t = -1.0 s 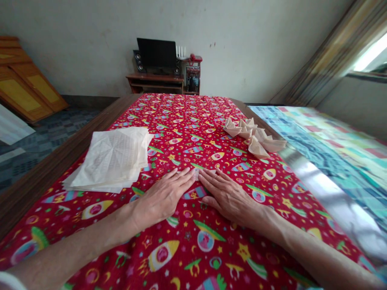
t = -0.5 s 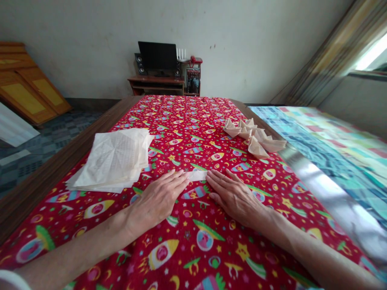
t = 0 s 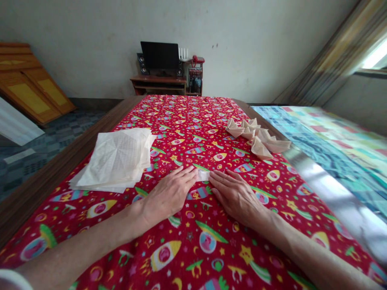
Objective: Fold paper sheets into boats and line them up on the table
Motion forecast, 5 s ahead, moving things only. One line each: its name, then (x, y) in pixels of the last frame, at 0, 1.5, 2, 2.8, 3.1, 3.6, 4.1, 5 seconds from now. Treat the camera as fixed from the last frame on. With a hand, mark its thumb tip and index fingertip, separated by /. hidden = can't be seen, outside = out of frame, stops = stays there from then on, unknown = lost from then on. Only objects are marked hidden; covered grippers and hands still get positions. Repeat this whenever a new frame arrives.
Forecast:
cream paper folded into a boat: (203, 176) (188, 167) (194, 180) (195, 183) (190, 177) (202, 175) (264, 136) (261, 138)
left hand: (185, 188)/(199, 178) (188, 173)/(187, 178) (191, 177)/(196, 170) (190, 181)/(196, 181) (187, 180)/(190, 180) (197, 176)/(198, 177) (192, 180)/(199, 180) (192, 181)/(200, 183)
right hand: (215, 190)/(206, 181) (194, 190)/(197, 189) (200, 178)/(206, 184) (203, 179)/(206, 185) (199, 183)/(198, 173) (206, 174)/(203, 175) (270, 137)/(267, 138) (262, 147)/(260, 150)

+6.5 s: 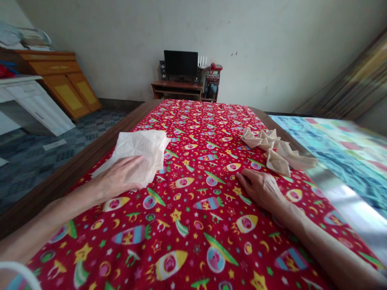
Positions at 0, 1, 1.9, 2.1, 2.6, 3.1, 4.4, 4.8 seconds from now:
thin white paper sheet: (137, 156) (192, 161) (207, 176) (206, 177) (209, 173) stops
left hand: (145, 175)/(141, 156) (207, 187)/(205, 189) (207, 227)/(223, 190) (185, 210)/(202, 177) (190, 188)/(201, 185) (192, 189)/(199, 188) (193, 173)/(183, 181) (199, 177)/(204, 165)
right hand: (238, 175)/(245, 184) (239, 177)/(246, 185) (231, 192)/(221, 193) (230, 191)/(222, 191) (235, 192)/(227, 190) (234, 193)/(225, 193) (228, 175)/(230, 183) (228, 175)/(229, 182)

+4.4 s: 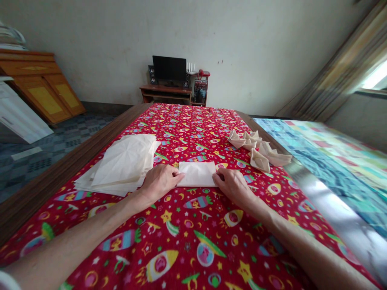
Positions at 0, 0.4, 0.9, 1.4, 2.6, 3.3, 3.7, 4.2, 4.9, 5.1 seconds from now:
left hand: (183, 174)/(174, 183) (189, 178)/(193, 166) (197, 196)/(207, 183) (197, 196)/(207, 183) (190, 200)/(198, 186) (192, 182)/(195, 168) (187, 182)/(189, 167) (189, 187)/(188, 168) (183, 174)/(194, 174) (187, 182)/(196, 183)
right hand: (216, 174)/(219, 182) (216, 174)/(218, 181) (216, 174)/(219, 181) (217, 174)/(219, 181) (207, 209)/(202, 184) (207, 182)/(205, 167) (205, 186)/(206, 168) (199, 185)/(197, 184) (211, 174)/(204, 175) (213, 176)/(208, 178)

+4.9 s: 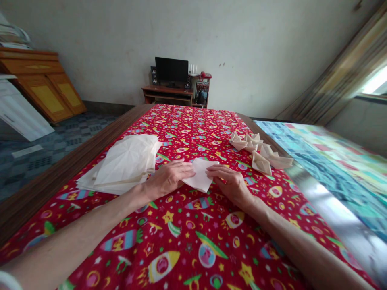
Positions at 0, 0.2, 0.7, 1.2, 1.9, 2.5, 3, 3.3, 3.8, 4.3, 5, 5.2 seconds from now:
left hand: (185, 175)/(196, 175) (189, 183)/(197, 184) (193, 187)/(196, 187) (190, 183)/(196, 185) (192, 177)/(189, 183) (192, 173)/(186, 177) (193, 172)/(199, 158) (204, 188)/(212, 177) (204, 189)/(212, 179) (203, 192)/(208, 177) (194, 188)/(199, 178) (189, 187)/(194, 180)
right hand: (213, 176)/(206, 176) (215, 178)/(210, 180) (218, 189)/(212, 187) (220, 186)/(215, 186) (218, 179)/(218, 184) (216, 174)/(218, 177) (216, 173)/(219, 179) (216, 173)/(220, 178) (217, 173)/(218, 175) (206, 192)/(204, 173) (211, 196)/(207, 177) (213, 193)/(207, 179)

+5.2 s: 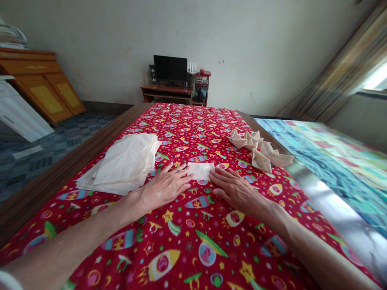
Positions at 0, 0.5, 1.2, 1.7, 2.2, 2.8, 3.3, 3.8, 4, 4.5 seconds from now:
thin white paper sheet: (201, 171) (201, 171) (201, 170) (206, 162) (205, 172) stops
left hand: (189, 185)/(194, 179) (193, 188)/(198, 181) (192, 181)/(191, 182) (188, 171)/(192, 171) (194, 179)/(204, 170) (198, 190)/(199, 191) (197, 180)/(192, 186) (196, 179)/(190, 184) stops
right hand: (213, 191)/(206, 177) (209, 191)/(202, 185) (214, 177)/(218, 175) (217, 170)/(220, 175) (211, 181)/(214, 186) (214, 187)/(213, 190) (222, 191)/(217, 191) (220, 192)/(219, 194) (220, 194)/(219, 196) (221, 194)/(216, 192)

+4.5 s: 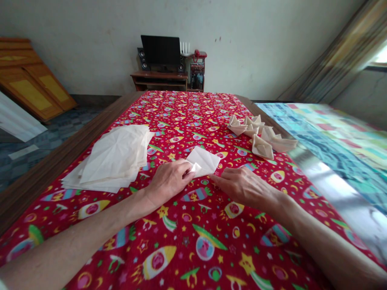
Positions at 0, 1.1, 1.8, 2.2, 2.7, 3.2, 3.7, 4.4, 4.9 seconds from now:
left hand: (193, 172)/(187, 175) (192, 173)/(187, 176) (193, 172)/(186, 176) (191, 174)/(189, 169) (194, 181)/(209, 176) (181, 184)/(203, 178) (164, 193)/(190, 182) (196, 184)/(206, 178) (185, 165)/(194, 167)
right hand: (219, 184)/(215, 183) (223, 193)/(208, 178) (220, 190)/(210, 181) (218, 189)/(213, 186) (217, 186)/(213, 185) (219, 185)/(218, 188) (218, 184)/(218, 188) (215, 179)/(214, 181) (223, 166)/(211, 161)

